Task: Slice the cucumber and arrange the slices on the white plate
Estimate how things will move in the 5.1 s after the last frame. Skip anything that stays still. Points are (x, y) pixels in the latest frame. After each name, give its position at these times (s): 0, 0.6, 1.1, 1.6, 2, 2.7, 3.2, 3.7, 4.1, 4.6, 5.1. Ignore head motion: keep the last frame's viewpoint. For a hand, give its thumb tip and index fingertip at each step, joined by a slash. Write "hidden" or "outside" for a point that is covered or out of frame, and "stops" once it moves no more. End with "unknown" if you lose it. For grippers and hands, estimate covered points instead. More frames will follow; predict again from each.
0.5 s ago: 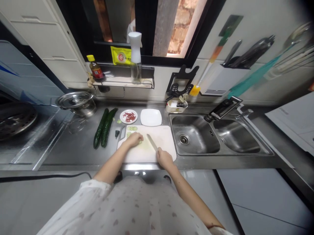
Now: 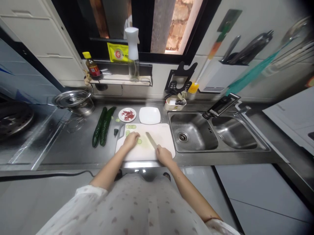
kitchen knife: (153, 142) (149, 148) (148, 148) (149, 149) (148, 148) (147, 147) (148, 148) (147, 147) stops
right hand: (157, 149)/(158, 150) (156, 155)/(156, 155) (156, 156)/(156, 156) (157, 156)/(156, 155) (157, 155)/(155, 154) (155, 153)/(153, 153) (157, 156)/(155, 155) (155, 153)/(153, 153) (157, 150)/(154, 150) (157, 150)/(155, 151) (158, 152)/(155, 151)

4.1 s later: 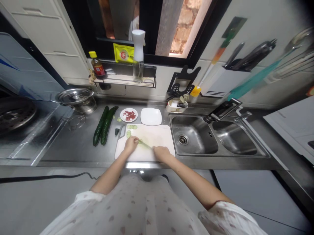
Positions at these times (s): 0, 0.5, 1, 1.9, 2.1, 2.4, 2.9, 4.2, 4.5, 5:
kitchen knife: (148, 146) (149, 146) (149, 147) (153, 152) (153, 152) (154, 147) (154, 140) stops
cucumber slice: (140, 142) (140, 141) (140, 141) (140, 141) (141, 141) (140, 141) (140, 141) (128, 137) hidden hidden
left hand: (137, 141)/(138, 140) (137, 141)/(138, 140) (137, 141)/(138, 140) (137, 142)/(139, 139) (137, 142)/(139, 139) (138, 142)/(139, 139) (138, 141)/(139, 140) (127, 137)/(127, 136) (129, 134)/(131, 131) (134, 128)/(135, 127)
right hand: (157, 151)/(155, 151) (158, 152)/(156, 152) (158, 153)/(155, 152) (162, 160)/(160, 158) (163, 160)/(161, 159) (160, 155)/(159, 153) (159, 149)/(158, 146) (158, 149)/(158, 149) stops

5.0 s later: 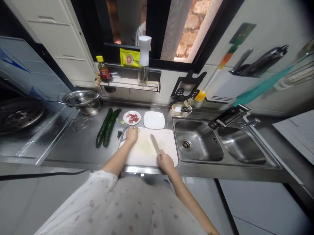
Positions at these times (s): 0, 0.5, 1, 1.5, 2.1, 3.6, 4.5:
kitchen knife: (156, 145) (156, 145) (155, 144) (155, 145) (152, 151) (150, 154) (150, 154)
cucumber slice: (138, 130) (138, 130) (143, 136) (143, 145) stops
left hand: (137, 131)/(138, 130) (136, 130)/(138, 129) (140, 135)/(141, 134) (140, 144)/(142, 143) (138, 144)/(140, 142) stops
right hand: (160, 155)/(160, 154) (160, 154)/(160, 154) (161, 154)/(160, 154) (160, 154)/(159, 154) (159, 159)/(159, 160) (157, 163)/(155, 162) (158, 163)/(155, 162)

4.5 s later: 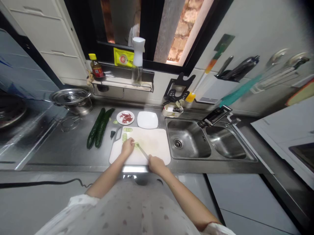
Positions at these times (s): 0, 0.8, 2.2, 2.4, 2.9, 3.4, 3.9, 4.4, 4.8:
kitchen knife: (144, 152) (142, 151) (146, 153) (151, 149) (153, 144) stops
cucumber slice: (137, 145) (136, 145) (137, 144) (137, 144) (137, 144) (136, 145) (125, 141) stops
left hand: (132, 143)/(134, 141) (133, 143)/(134, 141) (133, 144)/(135, 141) (135, 146)/(137, 142) (135, 146)/(137, 143) (134, 145)/(134, 145) (123, 142)/(124, 141) stops
right hand: (152, 161)/(149, 160) (151, 159)/(148, 158) (154, 162)/(154, 162) (156, 158)/(156, 158) (157, 152)/(157, 152) stops

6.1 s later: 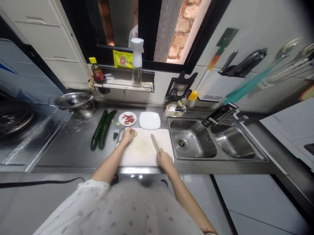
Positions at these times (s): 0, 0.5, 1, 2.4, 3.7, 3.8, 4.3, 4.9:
kitchen knife: (156, 144) (155, 144) (155, 144) (147, 153) stops
cucumber slice: (135, 134) (140, 144) stops
left hand: (132, 133)/(134, 131) (139, 143)/(141, 144) (137, 141)/(139, 141) stops
right hand: (160, 153)/(159, 153) (159, 153)/(159, 153) (159, 152)/(159, 153) (154, 162)/(153, 160) (155, 162)/(154, 161) (155, 162)/(154, 161) (153, 159)/(152, 158) (154, 161)/(153, 161)

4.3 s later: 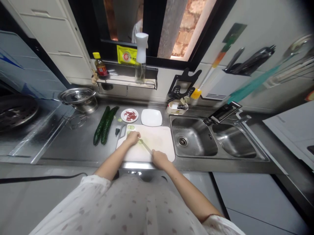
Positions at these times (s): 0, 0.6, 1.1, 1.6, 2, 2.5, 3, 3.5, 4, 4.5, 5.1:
kitchen knife: (148, 148) (148, 148) (148, 146) (148, 146) (150, 148) (156, 141) stops
cucumber slice: (140, 142) (140, 141) (140, 142) (140, 141) (141, 141) (141, 141) (142, 142) (138, 141) (129, 140) hidden hidden
left hand: (138, 139)/(139, 137) (138, 139)/(139, 137) (139, 139)/(139, 137) (138, 139)/(139, 137) (138, 139)/(140, 137) (138, 138)/(140, 137) (140, 140)/(140, 140) (138, 141)/(138, 141) (126, 140)/(127, 139) (129, 134)/(129, 131) (130, 128)/(132, 126)
right hand: (155, 155)/(153, 155) (156, 157)/(154, 157) (157, 155)/(154, 153) (157, 154)/(155, 153) (158, 156)/(157, 156) (160, 151)/(159, 148) (159, 150)/(158, 145) (159, 150)/(158, 146) stops

